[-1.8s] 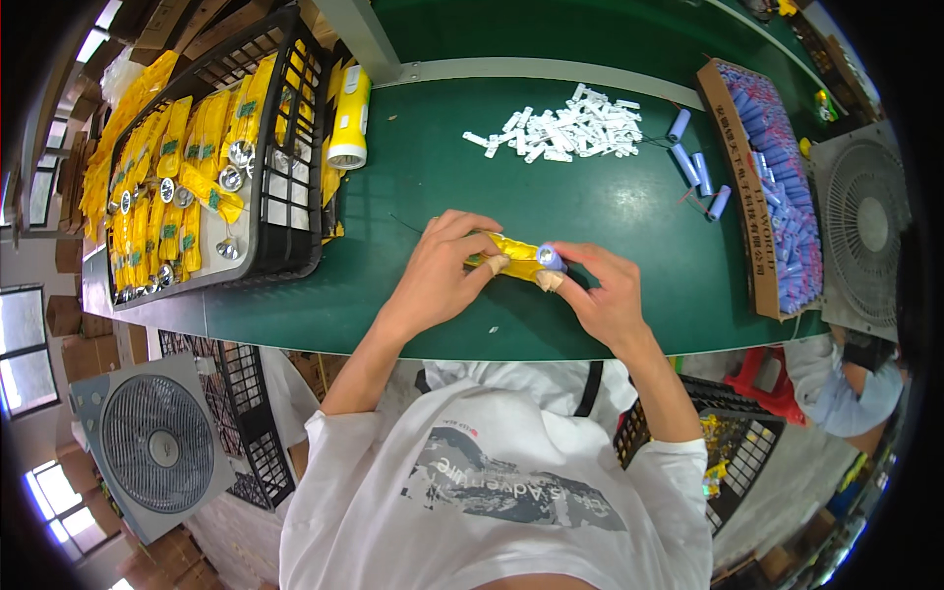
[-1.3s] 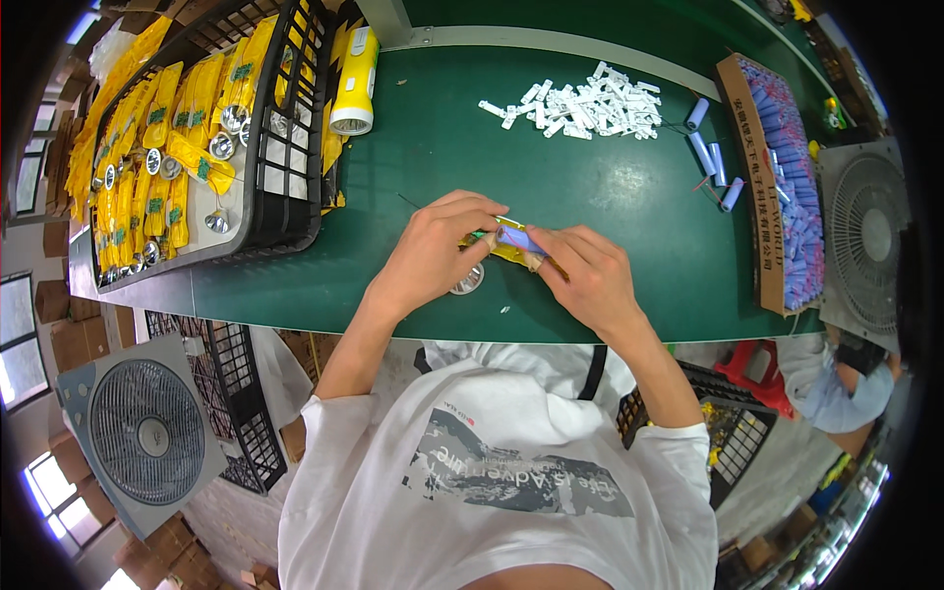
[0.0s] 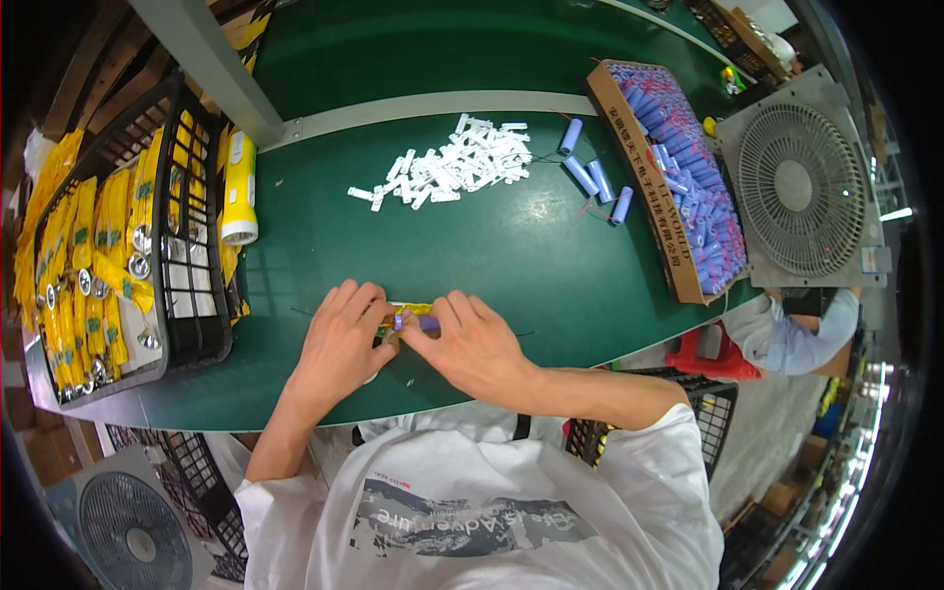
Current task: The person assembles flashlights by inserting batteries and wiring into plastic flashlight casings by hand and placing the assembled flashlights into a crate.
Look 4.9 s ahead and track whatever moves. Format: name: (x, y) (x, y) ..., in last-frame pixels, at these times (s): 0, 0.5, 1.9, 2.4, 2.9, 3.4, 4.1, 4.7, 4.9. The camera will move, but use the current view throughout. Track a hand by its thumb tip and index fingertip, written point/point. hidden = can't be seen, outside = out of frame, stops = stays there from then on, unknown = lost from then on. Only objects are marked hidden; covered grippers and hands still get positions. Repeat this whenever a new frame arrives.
yellow flashlight casing: (401, 316) (395, 316) (392, 305) (392, 305) (380, 307) (385, 306) (618, 340) (686, 427) (691, 396)
purple battery: (417, 322) (418, 316) hidden (418, 296) (423, 295) (428, 294) (624, 358) (681, 430) (686, 397)
small white plastic piece: hidden hidden (487, 279) (491, 327) (477, 296) (456, 282) hidden hidden hidden
left hand: (388, 340)/(386, 319) (382, 334)/(380, 314) (468, 298)/(468, 273) (473, 332)/(474, 333) (461, 291)/(457, 280) (447, 276)/(439, 275) (375, 305)/(352, 244) (468, 290)/(468, 271) (465, 301)/(464, 288)
right hand: (434, 342)/(424, 327) (431, 336)/(408, 311) (512, 277)/(508, 261) (505, 346)/(497, 329) (494, 313)/(493, 302) (473, 305)/(471, 291) (596, 385)/(615, 381) (660, 418)/(654, 435) (665, 386)/(661, 402)

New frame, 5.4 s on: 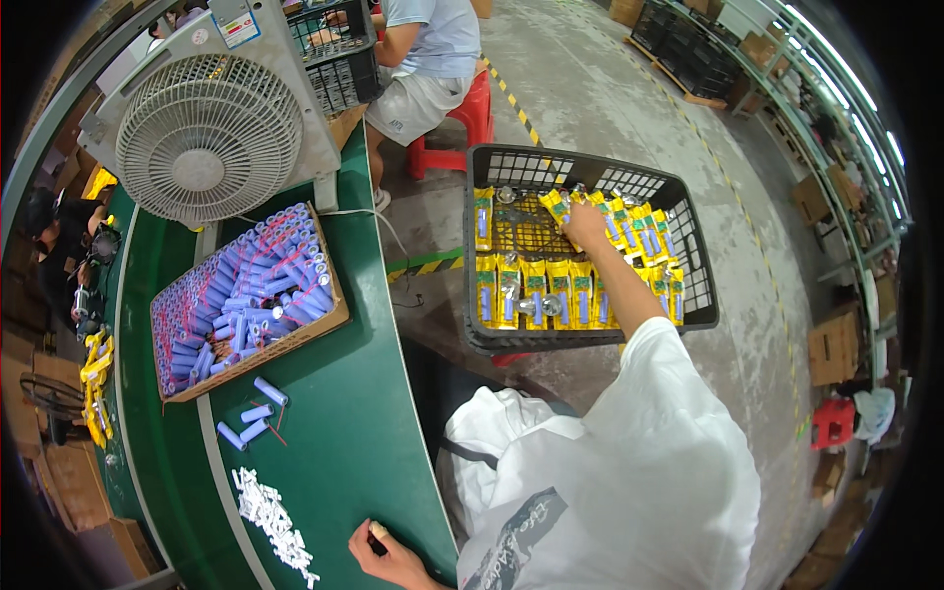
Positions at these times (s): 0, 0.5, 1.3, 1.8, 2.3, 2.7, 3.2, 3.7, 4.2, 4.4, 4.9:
yellow flashlight casing with battery: (606, 220) (606, 220) (583, 216) (573, 221) stops
yellow flashlight casing with battery: (624, 226) (624, 226) (624, 226) (624, 226) (606, 214) (600, 219) stops
yellow flashlight casing with battery: (642, 233) (642, 233) (642, 233) (642, 233) (642, 233) (642, 233) (618, 220) (614, 225) stops
right hand: (562, 219)/(572, 213) (554, 212)/(569, 211) (570, 232)/(584, 217) (557, 220)/(572, 218) (594, 230)/(608, 218) (582, 229)/(607, 221) (599, 233)/(615, 229) (611, 242)/(627, 244) (614, 234)/(626, 239) (632, 246)/(647, 244) (642, 240)/(656, 241)

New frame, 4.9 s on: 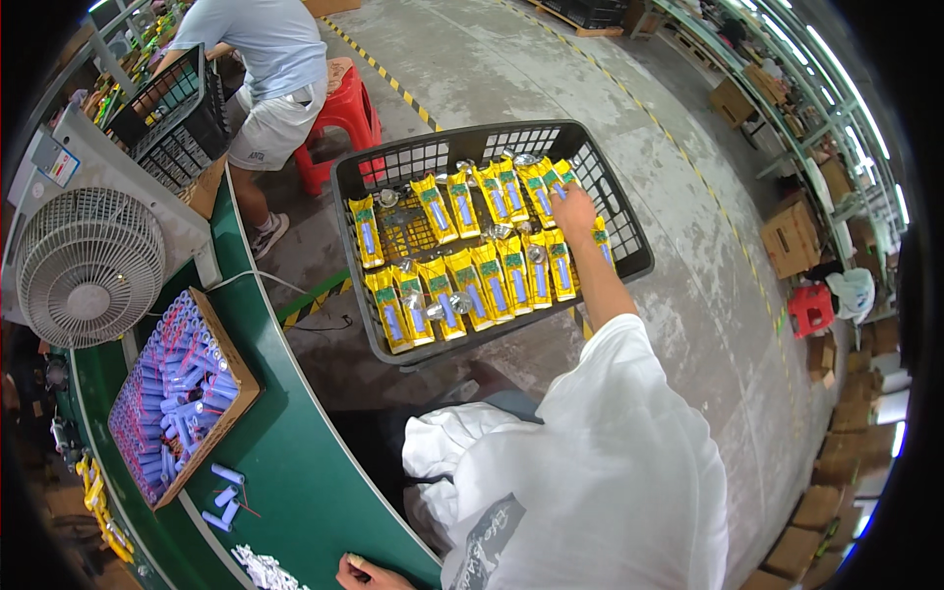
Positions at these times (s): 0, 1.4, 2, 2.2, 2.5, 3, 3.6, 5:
left hand: (352, 554)/(350, 560) (346, 559)/(344, 562) (355, 557)/(352, 558) (355, 558)/(352, 558) (354, 557)/(352, 558) (355, 558)/(352, 558) (351, 557)/(349, 557) outside
right hand: (551, 197)/(567, 193) (562, 207)/(574, 202) (578, 202)/(587, 190) (575, 204)/(585, 188) (574, 189)/(588, 179) (472, 178)/(482, 172) (453, 198)/(461, 182) outside

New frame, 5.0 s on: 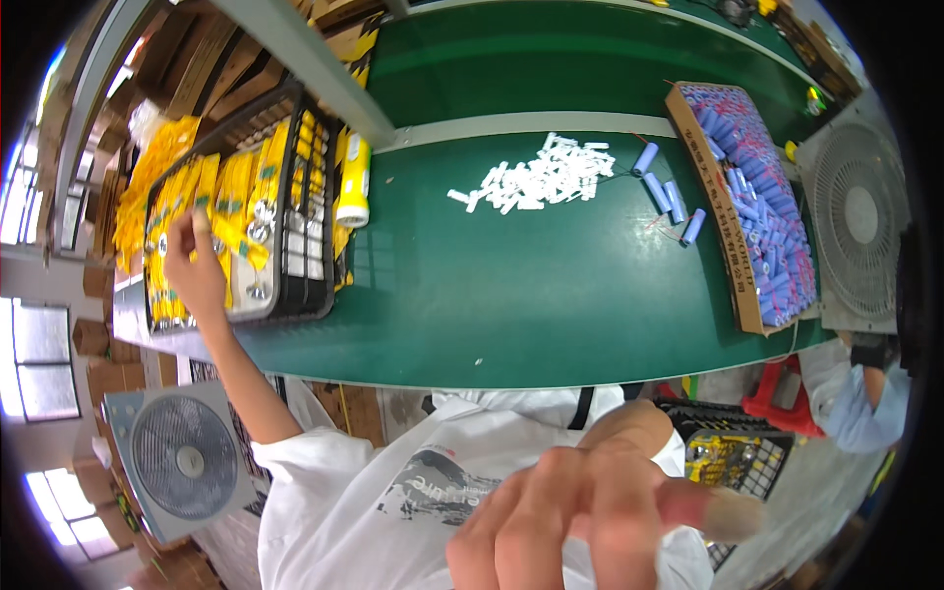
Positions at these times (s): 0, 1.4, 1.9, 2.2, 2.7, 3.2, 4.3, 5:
yellow flashlight casing: (239, 243) (490, 288) (502, 281) (543, 263) (535, 283) (531, 282) (526, 291) (544, 294)
purple battery: (645, 158) (645, 158) (648, 159) (594, 243) (568, 273) (557, 282) (550, 292) (562, 292)
left hand: (215, 210)/(211, 204) (495, 314)/(497, 277) (525, 290)/(520, 280) (561, 275)/(556, 266) (536, 284)/(538, 275) (527, 289)/(529, 279) (525, 301)/(525, 291) (537, 309)/(537, 289)
right hand: (744, 479)/(640, 555) (654, 186)/(645, 161) (646, 177)/(655, 162) (594, 261)/(600, 240) (573, 290)/(575, 271) (570, 297)/(563, 279) (565, 306)/(556, 291) (579, 306)/(570, 297)

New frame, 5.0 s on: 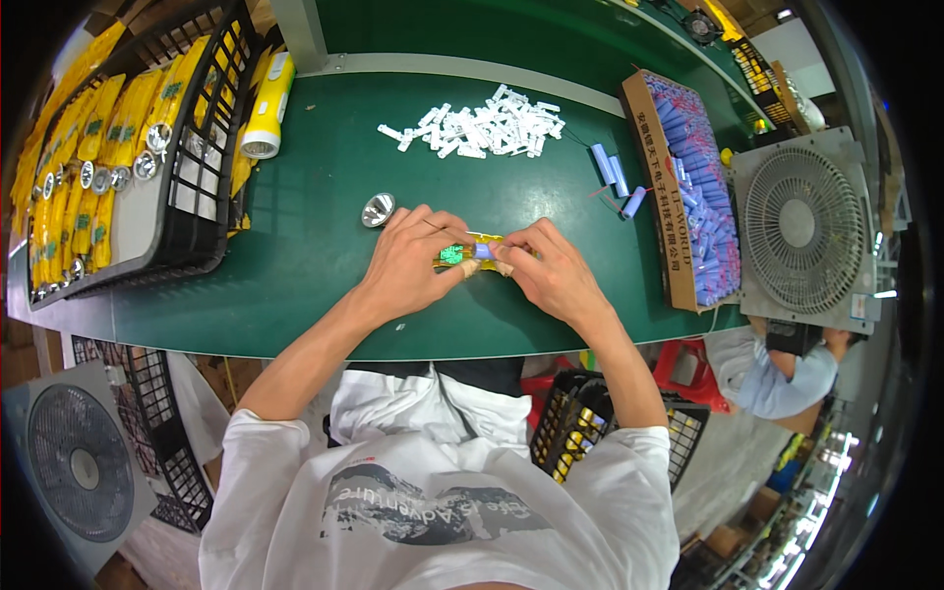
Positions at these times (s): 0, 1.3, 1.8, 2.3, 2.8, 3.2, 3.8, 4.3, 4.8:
yellow flashlight casing: (469, 252) (452, 232) (448, 235) (443, 236) (443, 236) (443, 236) (435, 230) (476, 272) (646, 464)
purple battery: (490, 251) (471, 231) (469, 233) (471, 235) (471, 235) (471, 235) (463, 227) (493, 276) (641, 466)
small white plastic piece: hidden (520, 244) (520, 258) (514, 265) (495, 286) (523, 239) (500, 221) hidden hidden
left hand: (463, 268)/(463, 245) (446, 238)/(444, 225) (444, 243)/(443, 228) (453, 247)/(456, 226) (476, 287)/(477, 275) (463, 245)/(460, 196) (436, 255)/(443, 212) (434, 264)/(448, 198) (439, 254)/(450, 217)
right hand: (509, 267)/(501, 257) (536, 216)/(533, 214) (536, 265)/(535, 246) (525, 273)/(530, 261) (505, 295)/(507, 279) (533, 263)/(533, 252) (513, 258)/(513, 237) (502, 313)/(527, 301) (631, 455)/(621, 466)

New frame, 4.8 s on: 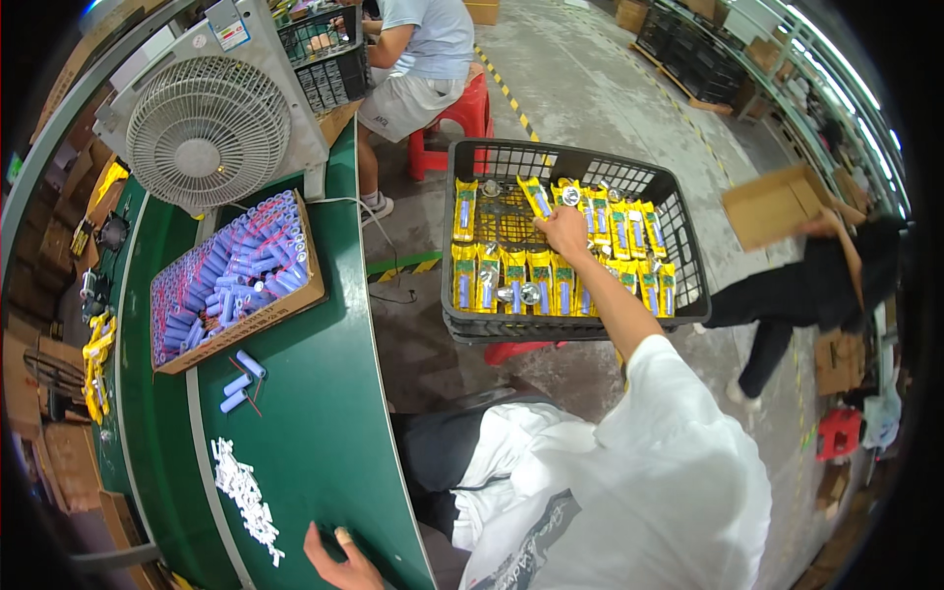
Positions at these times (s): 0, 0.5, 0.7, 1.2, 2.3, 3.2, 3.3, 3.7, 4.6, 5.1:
yellow flashlight casing: (538, 202) (572, 180) (591, 172) (546, 210) hidden hidden hidden hidden hidden hidden
purple battery: (543, 205) (583, 186) (598, 179) (548, 214) hidden hidden hidden hidden hidden hidden
yellow flashlight casing: hidden hidden hidden hidden hidden hidden hidden hidden (294, 554) (349, 522)
left hand: (339, 533)/(313, 527) (345, 530)/(330, 525) (346, 530)/(333, 526) (350, 531)/(337, 526) outside outside outside outside (307, 570)/(270, 552) (360, 506)/(329, 509)
right hand: (532, 223)/(548, 227) (570, 194)/(568, 210) (580, 192)/(584, 208) (535, 230)/(558, 233) (282, 398)/(272, 383) (247, 442)/(240, 439) (248, 440)/(240, 436) (261, 457)/(240, 454) (262, 436)/(253, 426) (247, 373)/(243, 362)

